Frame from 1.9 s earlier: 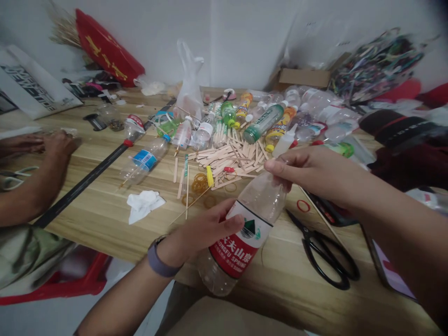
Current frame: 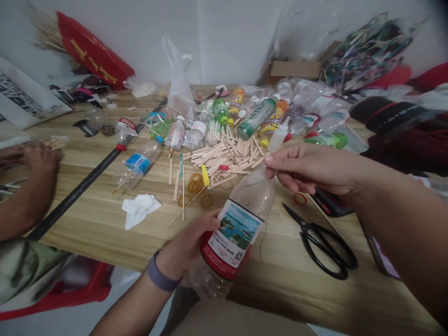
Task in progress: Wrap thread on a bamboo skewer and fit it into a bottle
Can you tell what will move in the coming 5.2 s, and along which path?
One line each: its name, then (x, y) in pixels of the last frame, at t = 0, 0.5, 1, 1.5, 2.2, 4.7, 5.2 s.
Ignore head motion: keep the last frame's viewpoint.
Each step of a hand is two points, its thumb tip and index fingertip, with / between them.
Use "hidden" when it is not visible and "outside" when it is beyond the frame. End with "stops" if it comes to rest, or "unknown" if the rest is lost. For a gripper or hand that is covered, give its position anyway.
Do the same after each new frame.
clear bottle with red and white label: (234, 233) (233, 239) (235, 228) (234, 249) (254, 238) (249, 213) (244, 204)
thin dark thread: (253, 185) (255, 189) (265, 204) (275, 217) hidden (299, 197) (276, 195)
left hand: (226, 220)/(246, 226) (219, 225)/(244, 228) (239, 251)/(237, 210) (236, 248)/(246, 224) (253, 272)/(258, 213) (211, 211)/(220, 223) (214, 202)/(230, 209)
right hand: (259, 167)/(269, 180) (261, 175)/(271, 189) (264, 187)/(281, 199) (276, 204)/(279, 221) (311, 217)/(303, 222) unknown

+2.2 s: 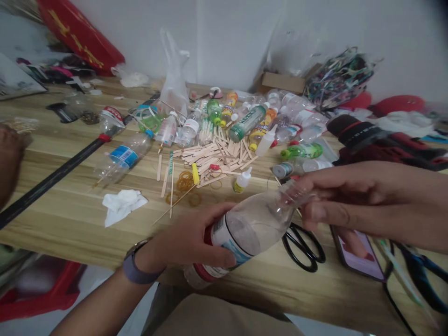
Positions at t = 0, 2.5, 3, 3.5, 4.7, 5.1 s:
clear bottle with red and white label: (242, 233) (243, 207) (237, 199) (231, 199) (262, 243) (255, 234)
thin dark thread: hidden (287, 193) (266, 191) (254, 203) (285, 255) (279, 246)
left hand: (240, 264)/(246, 211) (206, 204)/(215, 215) (208, 196)/(224, 203) (206, 200)/(222, 203) (231, 240)/(256, 234) (226, 232)/(248, 223)

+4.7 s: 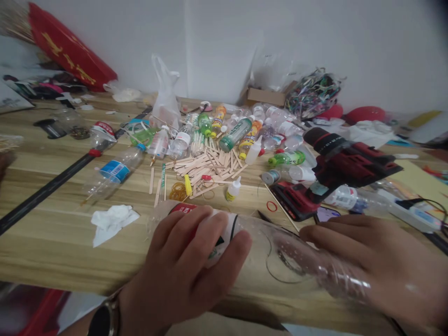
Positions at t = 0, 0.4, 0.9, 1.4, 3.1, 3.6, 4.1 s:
clear bottle with red and white label: (249, 250) (243, 242) (207, 228) (172, 220) hidden (208, 210) (189, 207)
thin dark thread: (269, 259) (265, 251) (230, 227) (182, 210) hidden hidden hidden
dark green labelled bottle: (237, 133) (237, 133) (237, 133) (237, 133) hidden (222, 129) (218, 130)
left hand: (221, 250)/(243, 242) (216, 242)/(236, 232) (190, 235)/(197, 215) (180, 230)/(159, 200) unknown

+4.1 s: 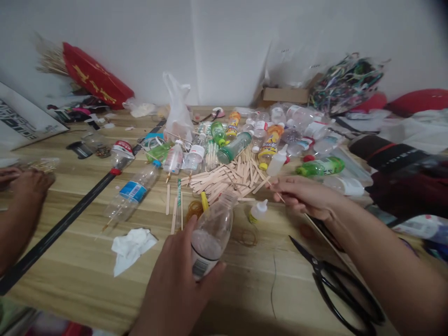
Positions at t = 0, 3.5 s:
clear bottle with red and white label: (209, 241) (246, 253)
bamboo skewer: (308, 217) (306, 301)
left hand: (210, 256)/(194, 219) (272, 289)/(228, 224)
right hand: (262, 187)/(271, 192) (292, 289)/(281, 279)

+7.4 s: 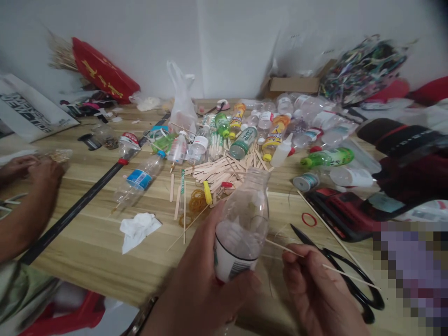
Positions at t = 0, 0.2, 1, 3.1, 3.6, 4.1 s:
clear bottle with red and white label: (240, 238) (238, 243) hidden (236, 256) (253, 254) (253, 263)
bamboo skewer: (308, 259) (312, 261) (330, 294) (382, 268) (369, 271) (357, 275)
thin dark thread: (258, 213) (255, 214) hidden (263, 241) hidden hidden
right hand: (304, 256)/(294, 252) (303, 252)/(295, 252) (323, 284)/(304, 281) (355, 257)/(335, 235) unknown

